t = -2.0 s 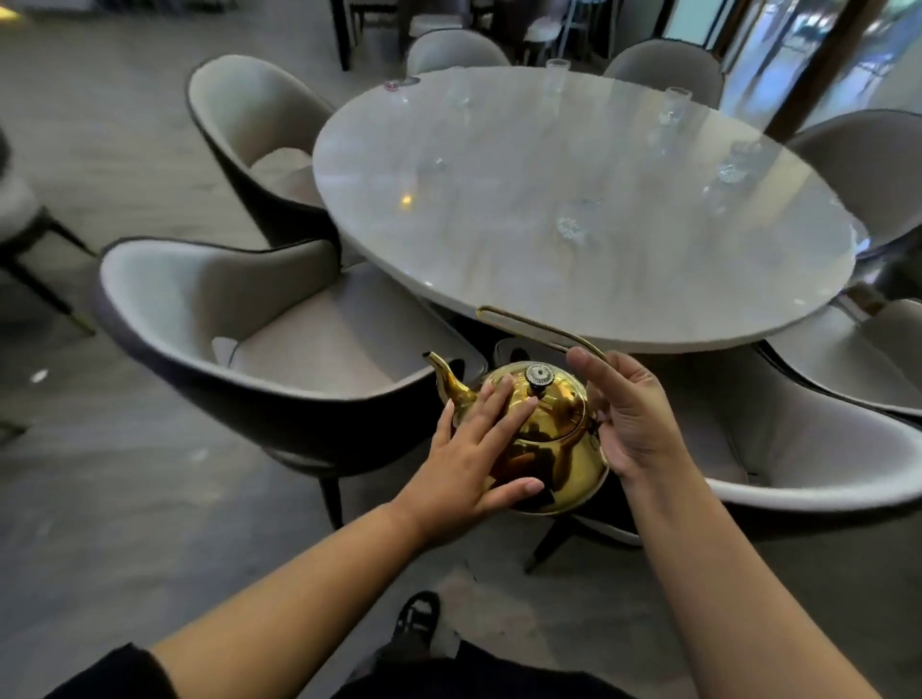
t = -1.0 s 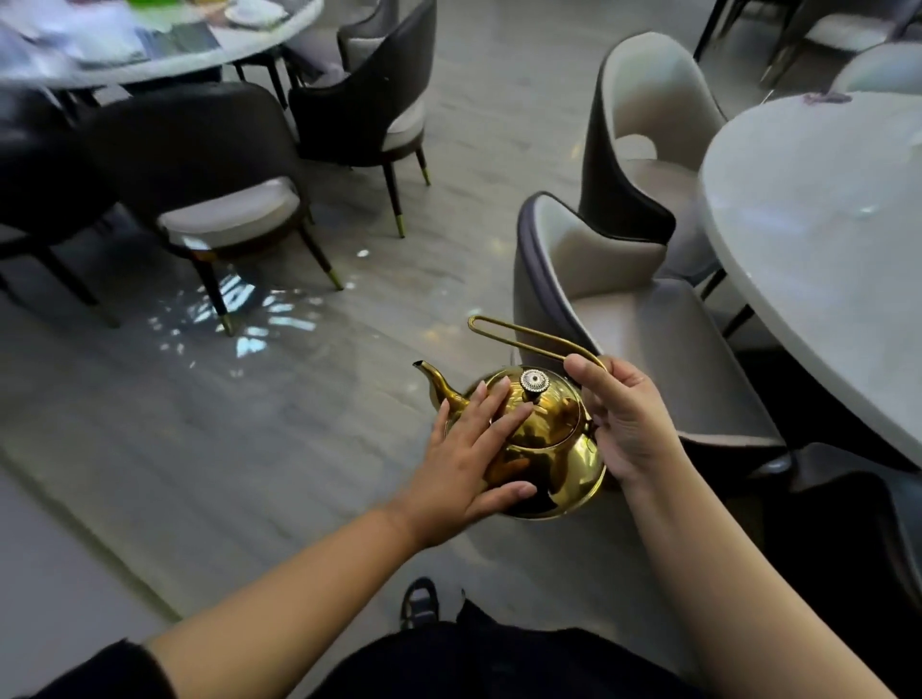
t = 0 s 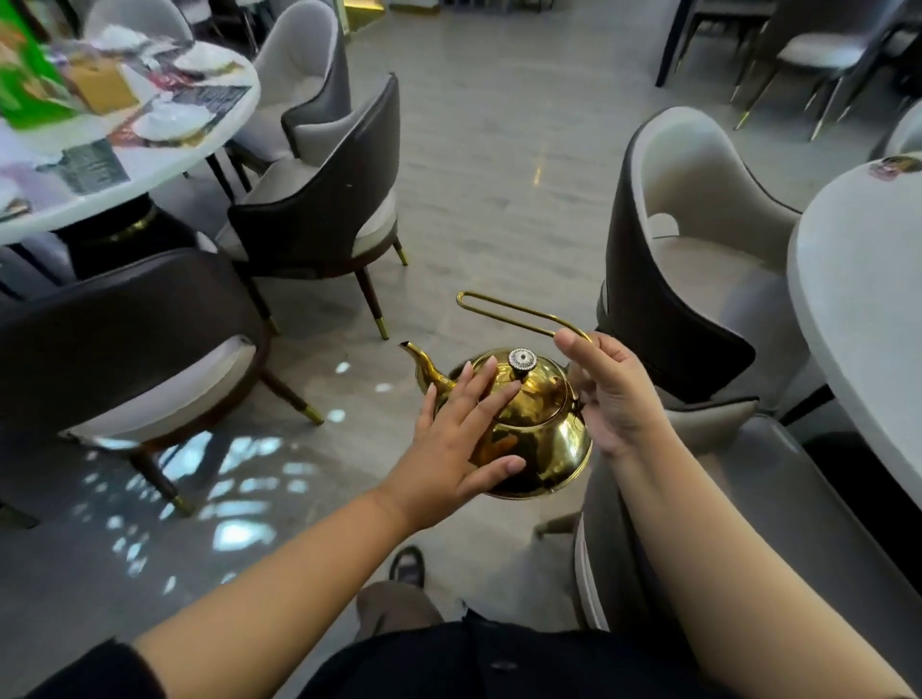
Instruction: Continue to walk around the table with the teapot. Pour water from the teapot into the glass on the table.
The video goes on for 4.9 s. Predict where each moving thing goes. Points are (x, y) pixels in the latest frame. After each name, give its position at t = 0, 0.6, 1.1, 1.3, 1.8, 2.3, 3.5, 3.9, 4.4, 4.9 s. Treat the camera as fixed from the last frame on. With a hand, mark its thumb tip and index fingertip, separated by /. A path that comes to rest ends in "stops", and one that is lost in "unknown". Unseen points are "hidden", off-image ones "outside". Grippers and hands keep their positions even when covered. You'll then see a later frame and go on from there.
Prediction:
gold metal teapot: (519, 422) (580, 255) (754, 236) (817, 246) outside outside outside outside stops
left hand: (526, 453)/(520, 377) (569, 289)/(601, 250) (727, 270)/(780, 245) (786, 275)/(852, 260) (905, 274)/outside outside outside outside outside outside
right hand: (551, 337)/(594, 361) (636, 198)/(649, 239) (841, 178)/(845, 216) (921, 198)/(919, 228) outside outside outside outside outside outside

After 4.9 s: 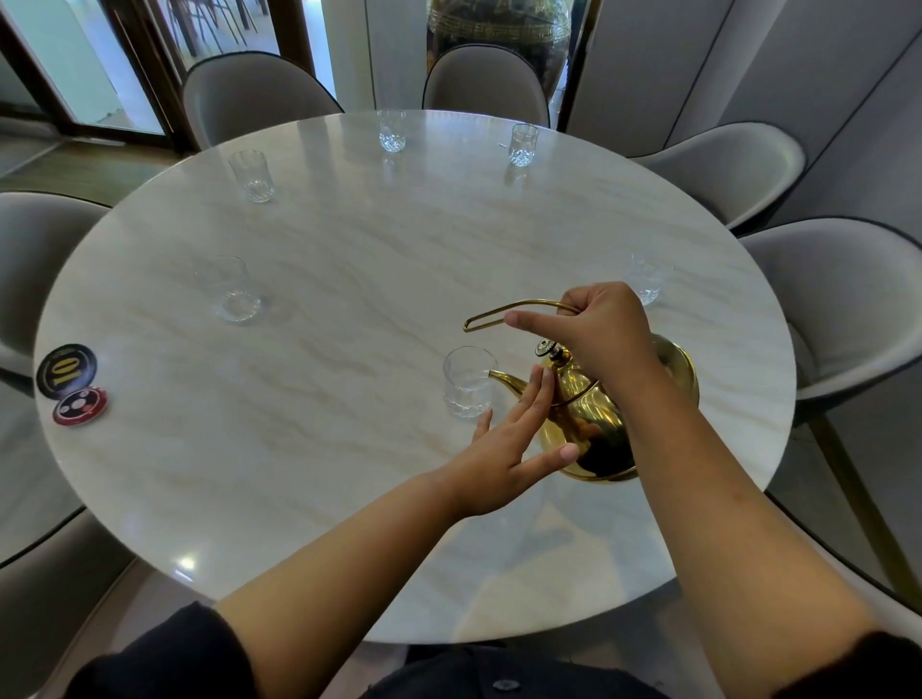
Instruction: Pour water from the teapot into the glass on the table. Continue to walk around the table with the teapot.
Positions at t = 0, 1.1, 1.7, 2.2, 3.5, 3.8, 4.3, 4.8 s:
gold metal teapot: (605, 411) (605, 406) (588, 430) (612, 505) hidden hidden hidden hidden
left hand: (576, 444)/(550, 366) (574, 438)/(551, 363) (593, 456)/(571, 381) (633, 541)/(606, 447) outside unknown
right hand: (506, 312)/(561, 334) (507, 305)/(568, 328) (578, 328)/(638, 362) (647, 408)/(699, 454) unknown

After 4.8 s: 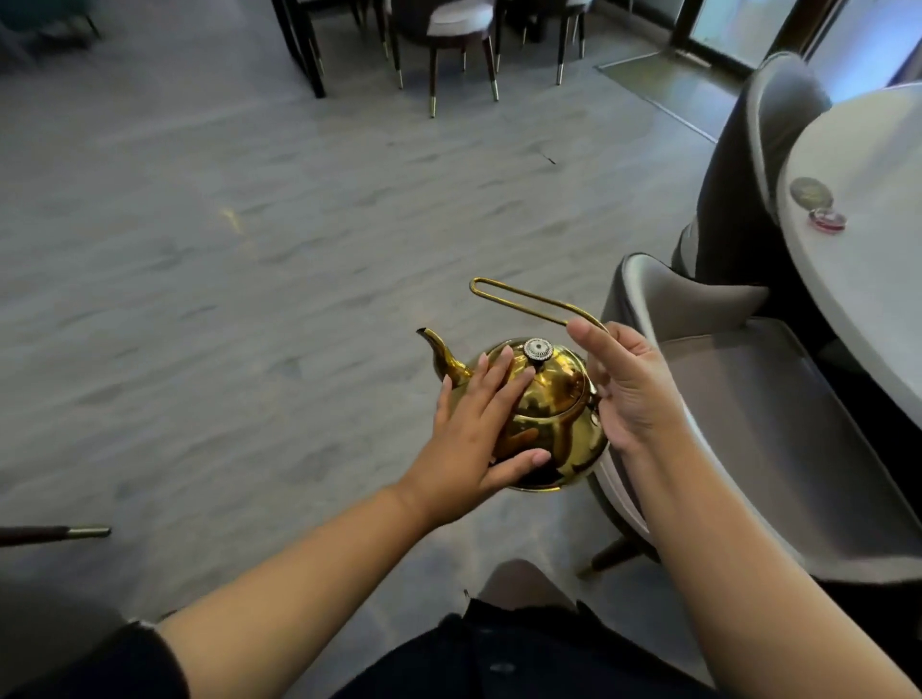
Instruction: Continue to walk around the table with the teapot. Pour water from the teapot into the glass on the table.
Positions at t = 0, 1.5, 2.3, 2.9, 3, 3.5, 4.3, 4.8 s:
gold metal teapot: (533, 415) (697, 56) outside outside outside outside outside outside
left hand: (550, 448)/(536, 364) (681, 79)/(721, 61) (888, 106)/outside outside outside outside outside outside
right hand: (568, 324)/(605, 349) (745, 12)/(752, 23) outside outside outside outside outside outside

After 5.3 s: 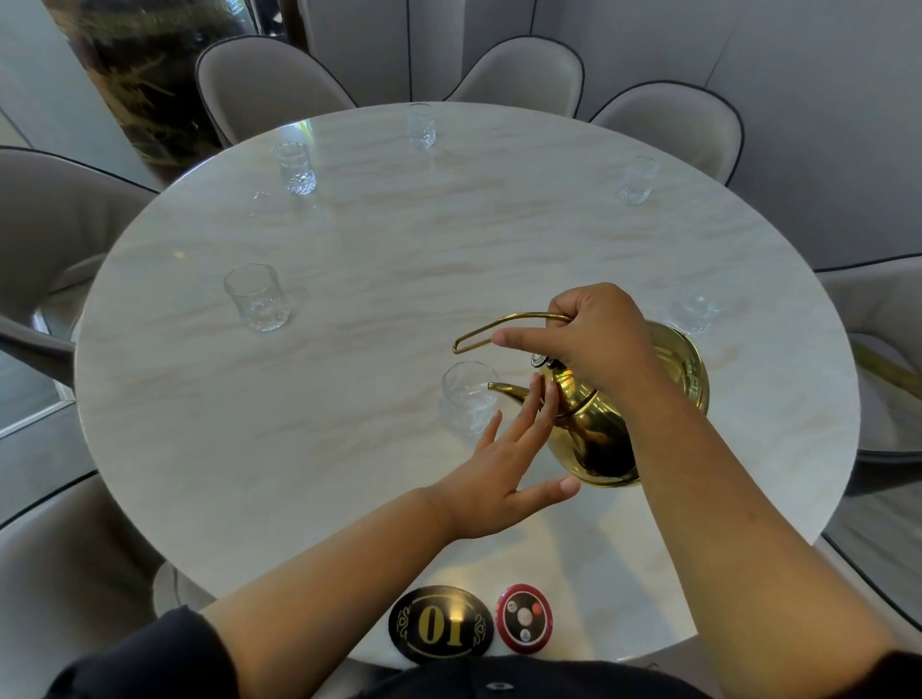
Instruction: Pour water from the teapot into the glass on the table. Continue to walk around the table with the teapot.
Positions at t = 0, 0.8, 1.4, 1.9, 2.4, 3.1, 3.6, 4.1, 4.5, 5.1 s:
gold metal teapot: (617, 406) (620, 405) (625, 415) (615, 451) (615, 520) outside hidden outside outside outside
left hand: (585, 478)/(556, 378) (586, 478)/(560, 378) (589, 484)/(565, 383) (606, 499)/(592, 405) (629, 579)/(607, 466) outside unknown
right hand: (491, 326)/(559, 342) (490, 325)/(558, 340) (499, 331)/(572, 347) (598, 345)/(660, 388) (654, 421)/(703, 458) unknown

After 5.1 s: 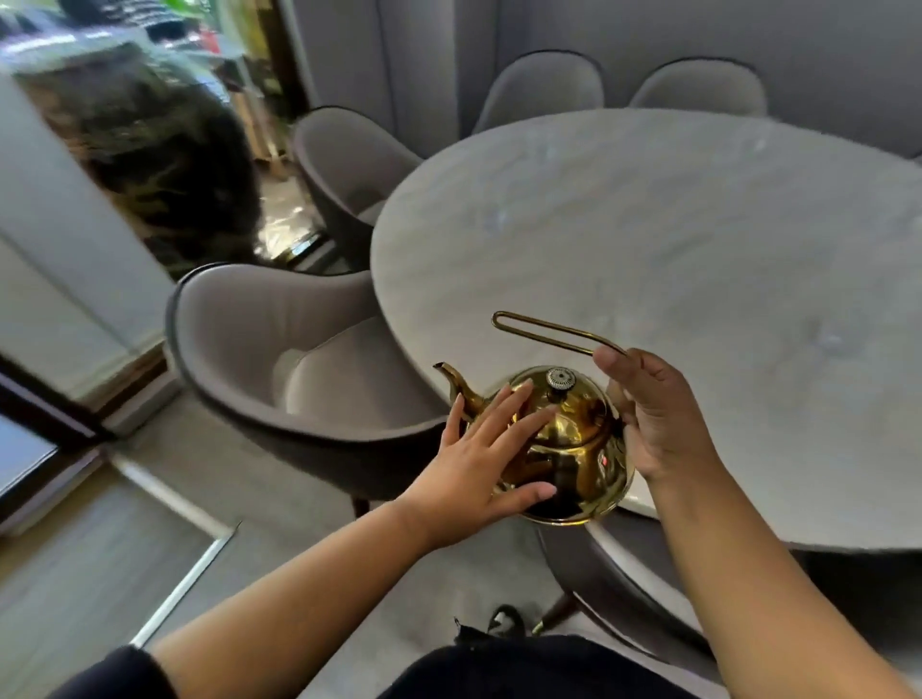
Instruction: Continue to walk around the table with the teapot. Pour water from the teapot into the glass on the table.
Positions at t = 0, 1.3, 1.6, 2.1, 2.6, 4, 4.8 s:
gold metal teapot: (556, 445) (688, 296) (703, 285) (711, 274) (716, 268) (719, 256) (722, 255)
left hand: (556, 483)/(558, 402) (653, 340)/(688, 279) (664, 336)/(689, 270) (666, 330)/(686, 265) (666, 325)/(686, 261) (668, 316)/(683, 250) (671, 313)/(686, 250)
right hand: (585, 356)/(634, 392) (684, 210)/(722, 258) (668, 212)/(709, 240) (654, 203)/(701, 227) (649, 199)/(700, 216) (638, 195)/(690, 210) (642, 193)/(695, 207)

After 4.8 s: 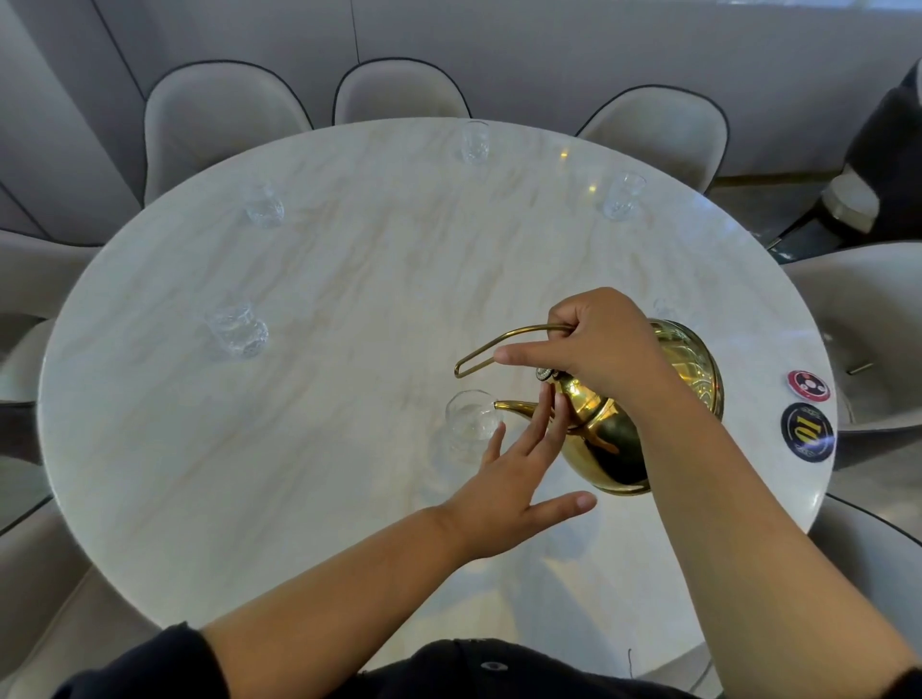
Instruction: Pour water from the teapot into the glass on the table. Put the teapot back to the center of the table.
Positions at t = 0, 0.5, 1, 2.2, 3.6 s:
gold metal teapot: (631, 411) (630, 433) (626, 451) (432, 254) (417, 235)
left hand: (597, 492)/(568, 391) (608, 495)/(589, 401) (622, 506)/(609, 413) (433, 253)/(415, 256) (412, 249)/(406, 222)
right hand: (494, 348)/(569, 351) (538, 348)/(596, 364) (615, 363)/(671, 386) (447, 191)/(455, 221) (431, 190)/(423, 210)

